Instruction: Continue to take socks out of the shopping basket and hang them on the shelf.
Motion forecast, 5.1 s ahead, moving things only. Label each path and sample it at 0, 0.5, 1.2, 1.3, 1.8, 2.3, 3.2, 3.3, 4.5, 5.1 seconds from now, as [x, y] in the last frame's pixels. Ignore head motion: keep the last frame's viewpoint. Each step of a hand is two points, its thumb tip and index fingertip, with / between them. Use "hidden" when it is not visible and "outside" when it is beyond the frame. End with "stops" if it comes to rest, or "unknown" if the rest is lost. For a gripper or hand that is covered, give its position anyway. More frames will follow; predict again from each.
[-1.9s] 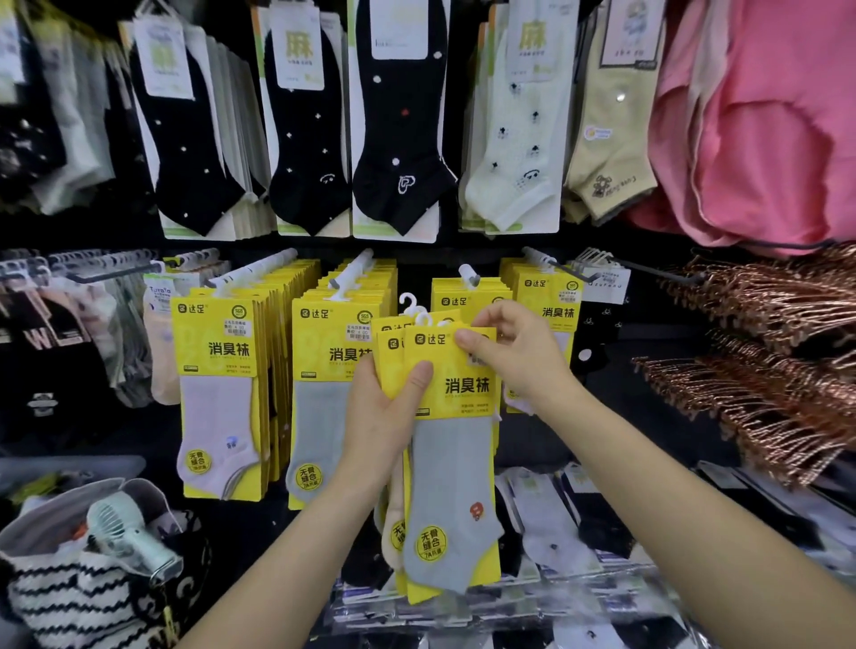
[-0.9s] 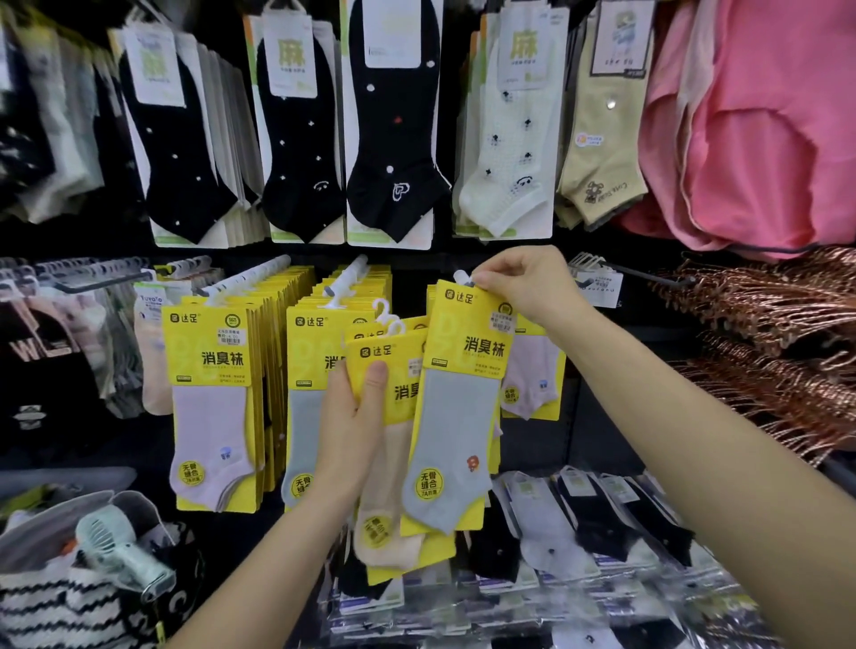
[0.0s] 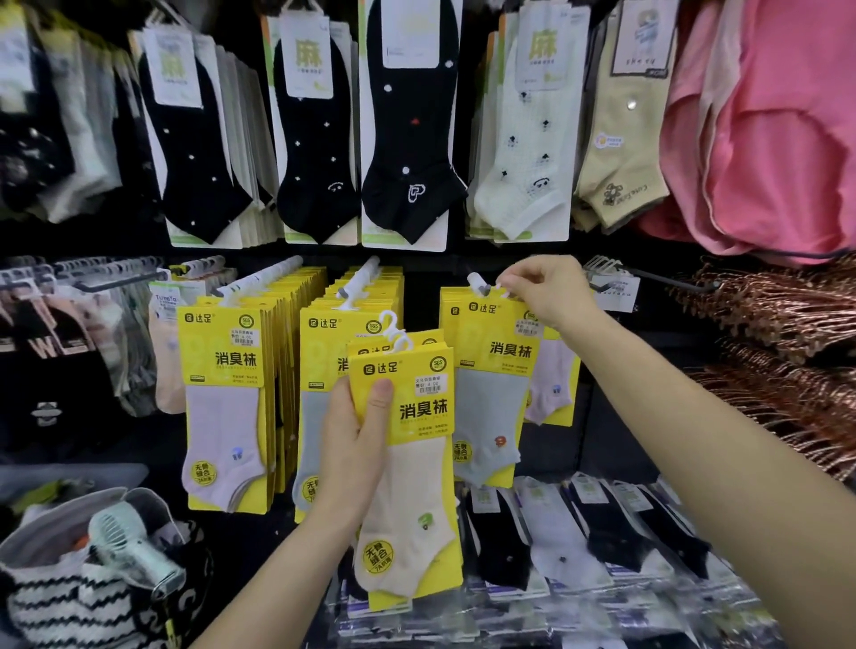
cream socks on yellow card: [408, 471] [420, 462] [475, 449] [483, 428] [482, 413] [507, 421] [507, 421] [507, 421] hidden hidden
cream socks on yellow card: hidden hidden [404, 480] [408, 464] [395, 470] [424, 462] [470, 411] [464, 406] [508, 433] hidden
white butterfly socks on yellow card: hidden hidden hidden hidden hidden hidden [394, 445] [381, 444] [458, 446] [478, 401]
left hand: [382, 380]/[386, 368] [397, 368]/[400, 360] [399, 360]/[411, 366] [391, 362]/[403, 367] [365, 373]/[375, 367] [402, 361]/[413, 360] [357, 361]/[371, 382] [341, 360]/[357, 381] [444, 362]/[442, 363] [364, 357]/[376, 371]
right hand: [497, 274]/[493, 278] [500, 259]/[495, 265] [483, 319]/[485, 318] [494, 302]/[493, 306] [494, 292]/[492, 298] [441, 341]/[475, 330] [494, 279]/[491, 288] [490, 277]/[489, 288] [481, 328]/[482, 335] [484, 277]/[484, 286]

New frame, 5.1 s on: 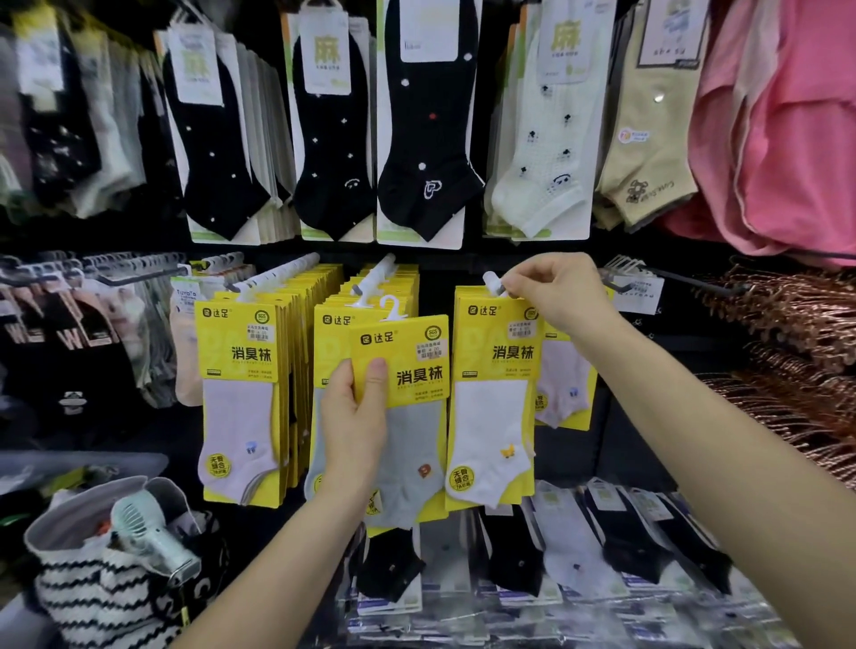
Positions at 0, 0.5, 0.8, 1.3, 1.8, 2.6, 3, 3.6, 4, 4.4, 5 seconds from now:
white butterfly socks on yellow card: [492, 401] [499, 398] [520, 430] hidden hidden hidden hidden hidden hidden hidden hidden
gray socks on yellow card: [399, 426] [417, 446] [460, 442] [503, 437] [510, 442] [507, 419] [493, 403] [490, 388] [489, 385] [483, 418] [483, 418]
left hand: [377, 355]/[389, 369] [400, 371]/[409, 389] [450, 365]/[457, 377] [484, 348]/[490, 346] [491, 374]/[493, 359] [482, 353]/[484, 340] [473, 374]/[454, 365] [476, 326]/[481, 296] [473, 344]/[476, 318] [477, 587]/[450, 549] outside
right hand: [501, 275]/[501, 284] [515, 273]/[507, 278] [495, 341]/[500, 351] [522, 303]/[530, 314] [518, 299]/[517, 306] [506, 271]/[513, 280] [517, 295]/[528, 281] [494, 337]/[509, 301] [493, 357]/[507, 323] [532, 619]/[533, 577] outside

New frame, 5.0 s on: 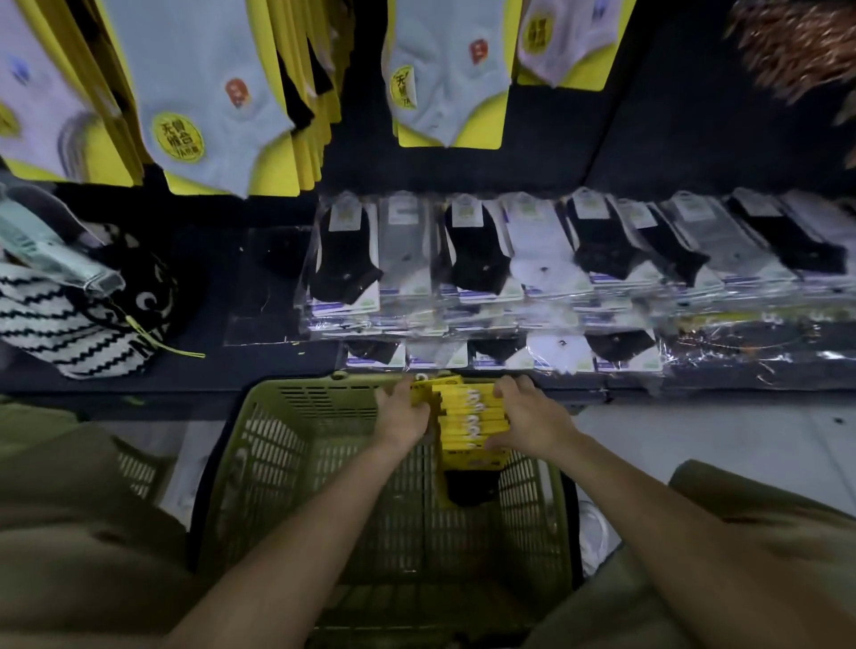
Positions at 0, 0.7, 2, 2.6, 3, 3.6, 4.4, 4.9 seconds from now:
black socks on yellow card: [472, 475] [472, 472] [456, 472] [459, 369] [443, 249] [411, 119] outside outside
gray socks on yellow card: hidden hidden hidden [375, 382] [328, 258] outside outside hidden
left hand: [420, 404]/[412, 374] [444, 436]/[441, 416] [454, 451]/[436, 413] [436, 291]/[421, 257] [428, 160]/[395, 118] outside outside outside
right hand: [482, 444]/[494, 392] [492, 448]/[492, 396] [466, 427]/[461, 388] [466, 247]/[483, 241] [463, 63]/[487, 53] outside outside outside

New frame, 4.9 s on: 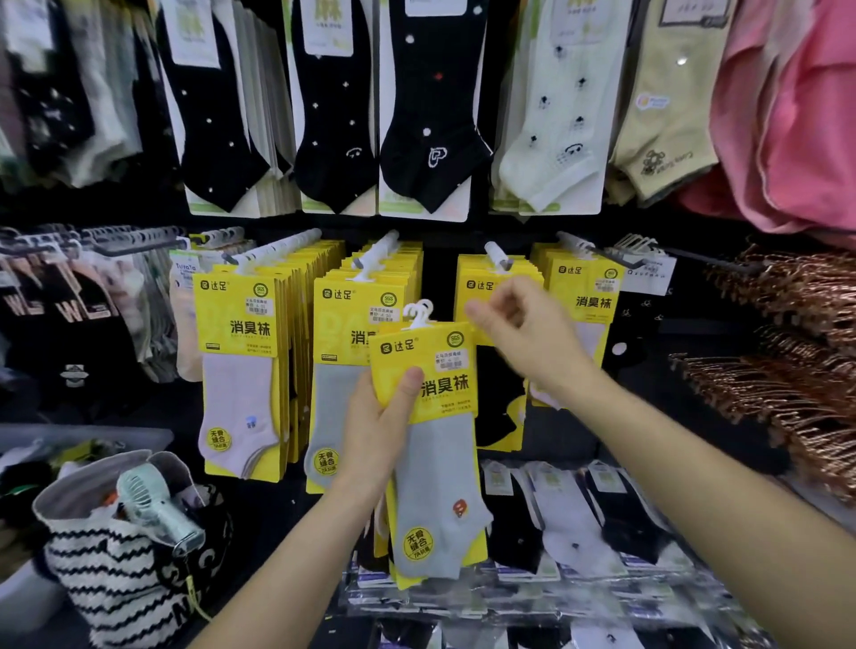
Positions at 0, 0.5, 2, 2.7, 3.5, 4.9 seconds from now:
gray socks on yellow card: [431, 448] [522, 428] [516, 290] [516, 290] [516, 290] hidden
black socks with emblem on yellow card: hidden [447, 459] [484, 437] [478, 444] [515, 377] hidden
black socks on yellow card: hidden hidden hidden hidden [398, 443] [502, 403]
left hand: [421, 366]/[426, 349] [437, 353]/[448, 347] [467, 342]/[463, 341] [475, 366]/[467, 363] [360, 358]/[378, 350] [368, 357]/[389, 363]
right hand: [459, 311]/[488, 315] [524, 310]/[529, 302] [489, 332]/[523, 329] [501, 321]/[502, 328] [514, 240]/[507, 252] [524, 280]/[523, 288]

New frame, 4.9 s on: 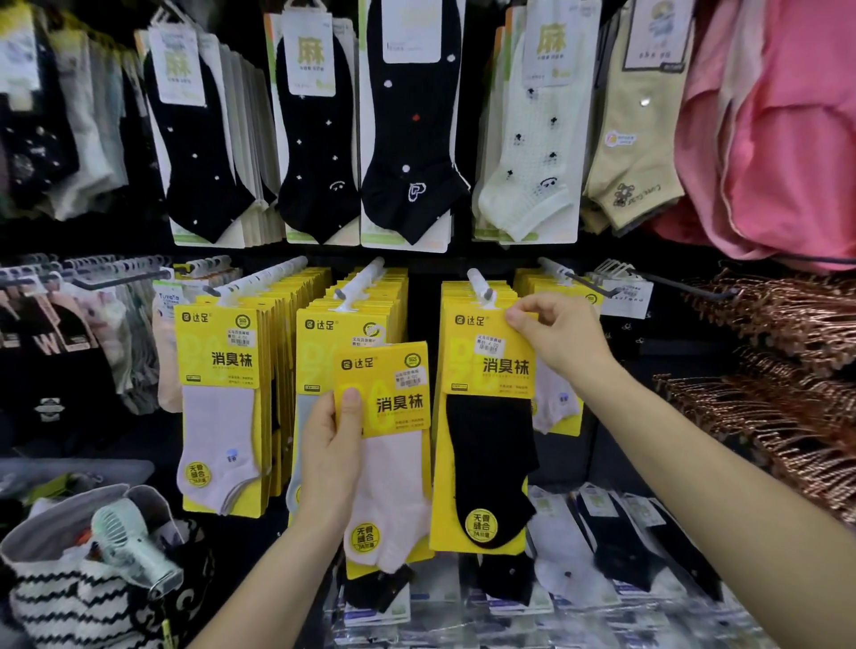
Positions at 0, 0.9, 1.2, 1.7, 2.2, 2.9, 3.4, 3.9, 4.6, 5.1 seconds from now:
black socks on yellow card: [487, 431] [513, 435] hidden hidden hidden hidden hidden hidden hidden hidden
pink socks on yellow card: [388, 458] [451, 461] [475, 430] [482, 433] [483, 432] [487, 431] [478, 402] [478, 400] [469, 403] [469, 403]
left hand: [351, 388]/[372, 393] [430, 385]/[444, 407] [461, 347]/[472, 353] [465, 350]/[465, 341] [465, 353]/[463, 342] [468, 355]/[469, 346] [465, 376]/[443, 353] [461, 320]/[441, 286] [453, 470]/[428, 444] outside
right hand: [505, 308]/[504, 315] [478, 342]/[480, 349] [506, 308]/[505, 316] [499, 295]/[501, 308] [499, 284]/[495, 286] [493, 276]/[490, 292] [499, 328]/[525, 308] [481, 333]/[517, 291] [517, 473]/[535, 442] outside

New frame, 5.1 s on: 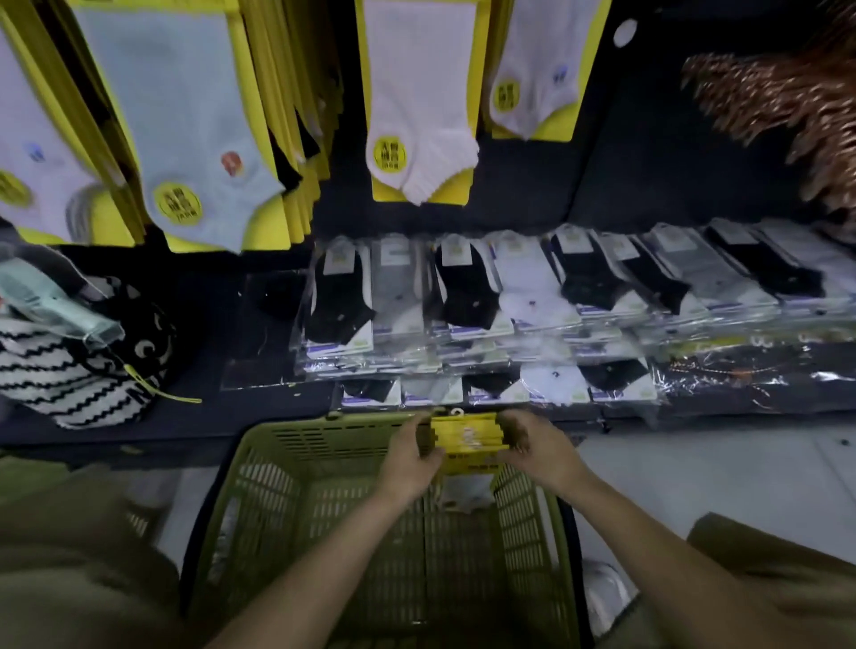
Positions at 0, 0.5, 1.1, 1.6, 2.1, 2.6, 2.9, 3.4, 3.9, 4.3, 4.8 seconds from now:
white butterfly socks on yellow card: [467, 479] [470, 479] [463, 453] [457, 382] [460, 183] [467, 54] [458, 39] [473, 66] hidden hidden hidden
white butterfly socks on yellow card: hidden hidden hidden hidden [360, 195] [288, 93] [299, 95] [376, 104] [470, 73] [443, 86] [430, 42]
pale blue socks on yellow card: hidden hidden hidden hidden hidden hidden hidden hidden [294, 84] [246, 68] [252, 53]
bunch of yellow-carded socks: [467, 435] [474, 442] [472, 366] [383, 374] [259, 79] hidden hidden outside outside hidden hidden
left hand: [442, 448]/[432, 412] [459, 465]/[450, 424] [458, 393]/[438, 350] [450, 271]/[424, 246] [353, 55]/[340, 35] outside outside outside outside outside outside
right hand: [494, 455]/[499, 413] [487, 467]/[494, 422] [486, 396]/[492, 357] [470, 274]/[501, 266] outside/[510, 12] outside outside outside outside outside outside

